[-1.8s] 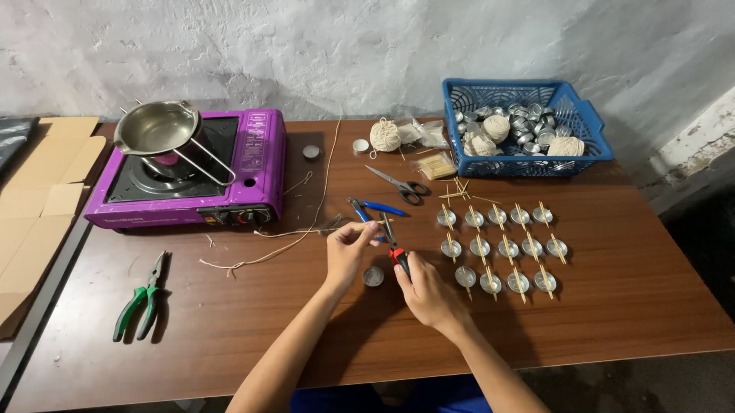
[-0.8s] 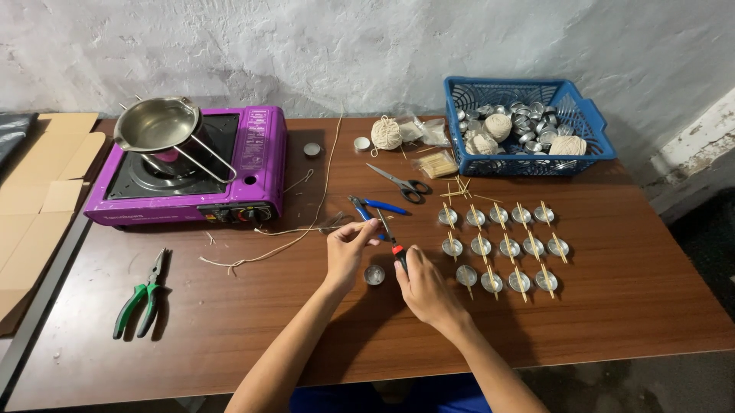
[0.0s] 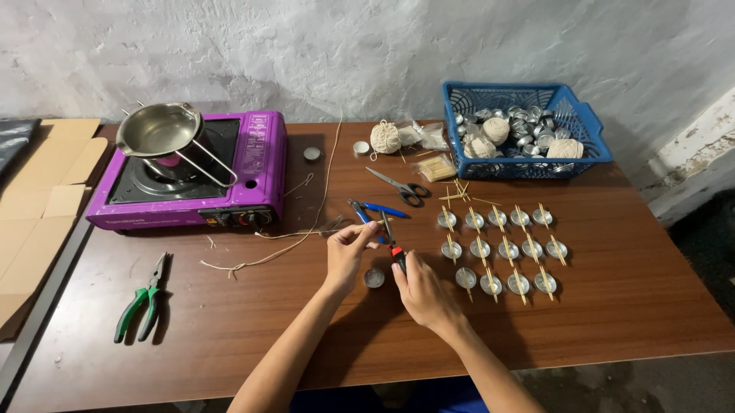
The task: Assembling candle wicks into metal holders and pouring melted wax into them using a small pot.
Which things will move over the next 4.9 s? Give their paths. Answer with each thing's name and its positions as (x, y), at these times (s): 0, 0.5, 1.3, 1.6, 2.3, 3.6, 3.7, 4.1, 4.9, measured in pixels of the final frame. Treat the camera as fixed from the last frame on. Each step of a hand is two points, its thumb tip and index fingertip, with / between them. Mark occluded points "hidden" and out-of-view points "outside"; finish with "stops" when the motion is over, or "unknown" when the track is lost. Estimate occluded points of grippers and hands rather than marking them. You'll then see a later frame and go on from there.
red and black pliers: (396, 252) (395, 253) (397, 255) (396, 253) (396, 252) (415, 254) stops
left hand: (380, 220)/(380, 222) (378, 222)/(378, 224) (377, 226)/(381, 230) (376, 226)/(380, 228) (379, 222)/(379, 224) (384, 231)/(383, 228) (389, 232)/(388, 229) (375, 233)/(373, 222) (377, 228)/(376, 228)
right hand: (391, 268)/(400, 267) (391, 266)/(399, 265) (397, 267)/(399, 275) (396, 267)/(397, 274) (392, 266)/(399, 267) (396, 247)/(403, 230) (392, 240)/(396, 228) (399, 231)/(398, 228) (403, 234)/(402, 230)

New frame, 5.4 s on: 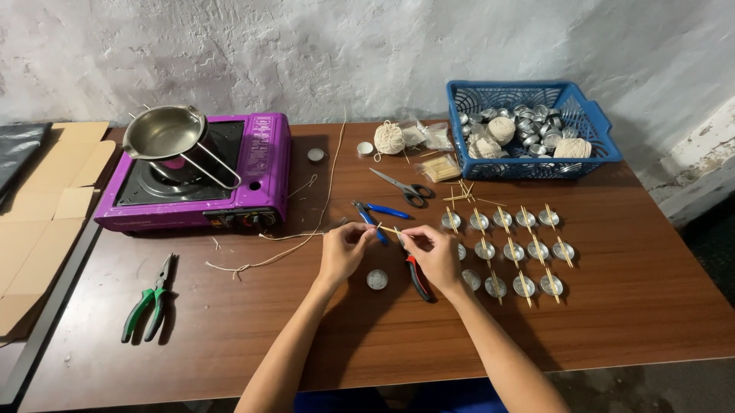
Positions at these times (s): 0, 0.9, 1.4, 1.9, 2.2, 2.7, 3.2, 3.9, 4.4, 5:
left hand: (376, 229)/(373, 229) (375, 231)/(361, 218) (375, 229)/(359, 218) (374, 230)/(358, 219) (374, 232)/(359, 217) (378, 235)/(364, 219) (379, 230)/(379, 222) (384, 235)/(385, 225) (384, 242)/(383, 231) (386, 243)/(388, 237)

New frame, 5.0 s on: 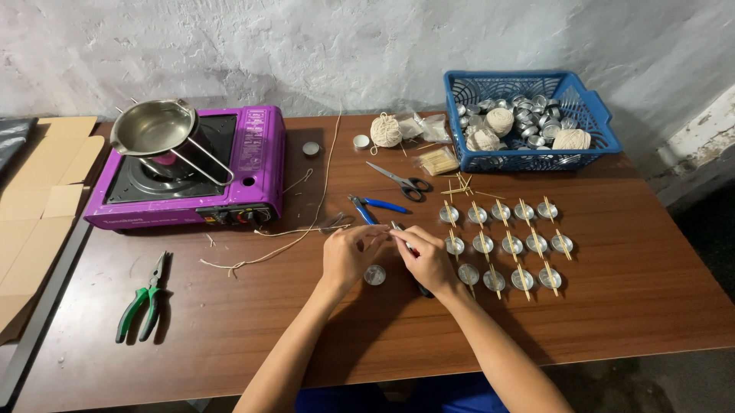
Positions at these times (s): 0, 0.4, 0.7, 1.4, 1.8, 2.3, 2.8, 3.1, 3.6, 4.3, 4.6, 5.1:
toothpick holder with wick: (389, 232) (389, 230) (387, 231) (386, 236) (386, 234) (386, 234) (385, 238) (383, 242) (383, 241) (386, 252) (380, 266) (374, 276)
left hand: (383, 238)/(384, 233) (388, 236)/(384, 230) (390, 233)/(385, 227) (386, 232)/(386, 234) (387, 230)/(388, 233) (385, 235)/(383, 233) (385, 234)/(383, 234) (382, 241)/(383, 238) (385, 235)/(383, 238) (379, 250)/(378, 244) (374, 259)/(376, 255) (374, 265)/(378, 258)
right hand: (396, 238)/(388, 234) (398, 234)/(392, 230) (393, 236)/(386, 233) (390, 238)/(385, 236) (392, 237)/(386, 235) (394, 237)/(388, 235) (392, 242)/(386, 234) (386, 248)/(381, 241) (389, 246)/(383, 237) (397, 259)/(390, 254) (386, 280)/(383, 280) (377, 292)/(377, 292)

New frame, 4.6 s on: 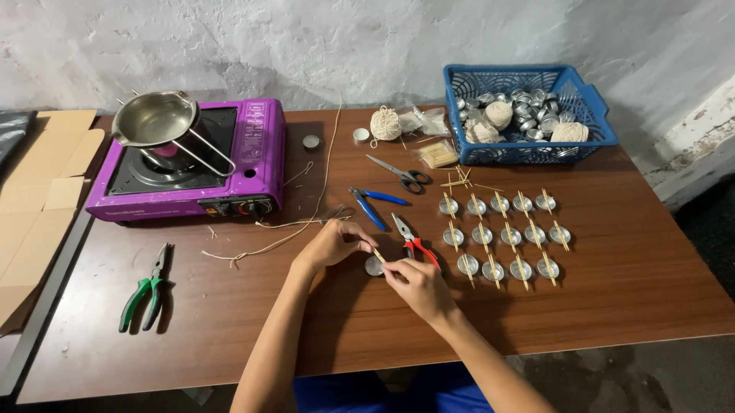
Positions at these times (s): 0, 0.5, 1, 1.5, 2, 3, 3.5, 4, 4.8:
toothpick holder with wick: (380, 257) (374, 267) (374, 266) (376, 268) (377, 267) (461, 248) (586, 268) (582, 271) (580, 270)
metal tealight cup: (374, 266) (374, 266) (374, 266) (374, 266) (377, 266) (461, 249) (588, 267) (584, 270) (581, 270)
left hand: (374, 250)/(376, 245) (374, 256)/(378, 249) (375, 256)/(380, 251) (377, 255)/(383, 247) (366, 277)/(369, 251) (381, 266)/(369, 249) (421, 271)/(423, 255) (427, 278)/(425, 268) (416, 280)/(409, 271)
right hand: (386, 270)/(384, 270) (377, 282)/(377, 282) (373, 287)/(376, 284) (387, 284)/(388, 274) (387, 280)/(387, 254) (467, 263)/(466, 241) (591, 282)/(588, 263) (586, 285)/(580, 264) (584, 284)/(576, 263)

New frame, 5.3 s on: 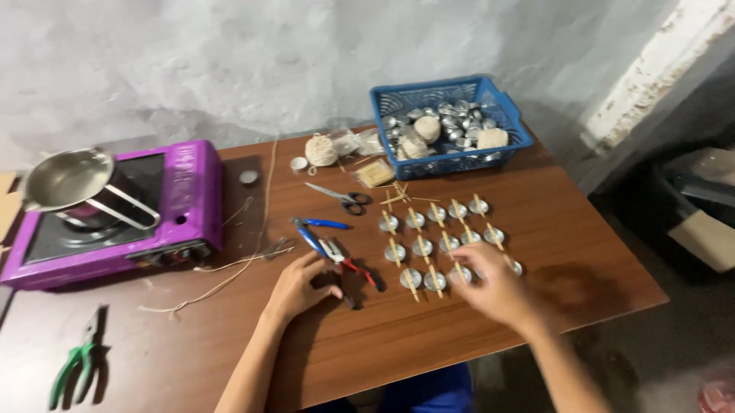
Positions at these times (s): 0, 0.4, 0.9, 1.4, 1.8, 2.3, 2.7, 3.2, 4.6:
red and black pliers: (343, 264) (343, 263) (329, 245) (329, 232) (332, 231) (306, 207) (294, 202) (293, 192) (293, 192)
blue wire cutters: (312, 229) (312, 229) (306, 225) (291, 209) (271, 192) stops
left hand: (345, 295)/(337, 272) (297, 254)/(291, 245) (284, 248)/(272, 242) (276, 234)/(270, 231) (278, 236)/(267, 231) (276, 235)/(267, 233) (273, 234)/(266, 232) (278, 238)/(263, 230) (276, 243)/(263, 230)
right hand: (453, 282)/(449, 259) (342, 292)/(356, 259) (316, 269)/(331, 223) (295, 232)/(314, 205) (333, 270)/(349, 236) (319, 237)/(325, 219) (297, 228)/(289, 208) (350, 216)/(345, 203) (396, 233)/(385, 200)

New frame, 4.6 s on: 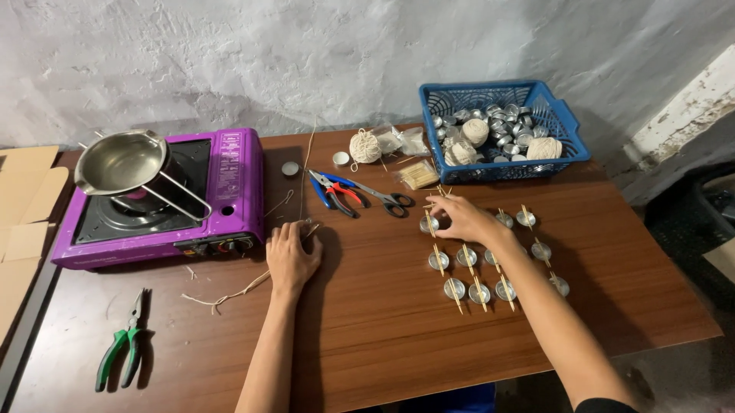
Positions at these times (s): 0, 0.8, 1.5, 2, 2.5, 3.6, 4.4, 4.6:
tealight cup with toothpicks: (430, 224) (329, 253) stops
tealight cup with toothpicks: (439, 260) (439, 260) (439, 260) (439, 261) (437, 259) (381, 262) (439, 259) (438, 260)
left hand: (317, 240)/(305, 226) (305, 241)/(303, 231) (314, 258)/(313, 234) (313, 257)/(313, 233) (313, 256)/(312, 232) (307, 248)/(306, 229) (304, 247)/(301, 230) (293, 243)/(291, 230)
right hand: (437, 236)/(427, 201) (338, 265)/(323, 226) (462, 273)/(446, 235) (450, 276)/(437, 231) (447, 273)/(435, 231) (390, 277)/(378, 231) (449, 275)/(440, 223) (449, 263)/(441, 212)

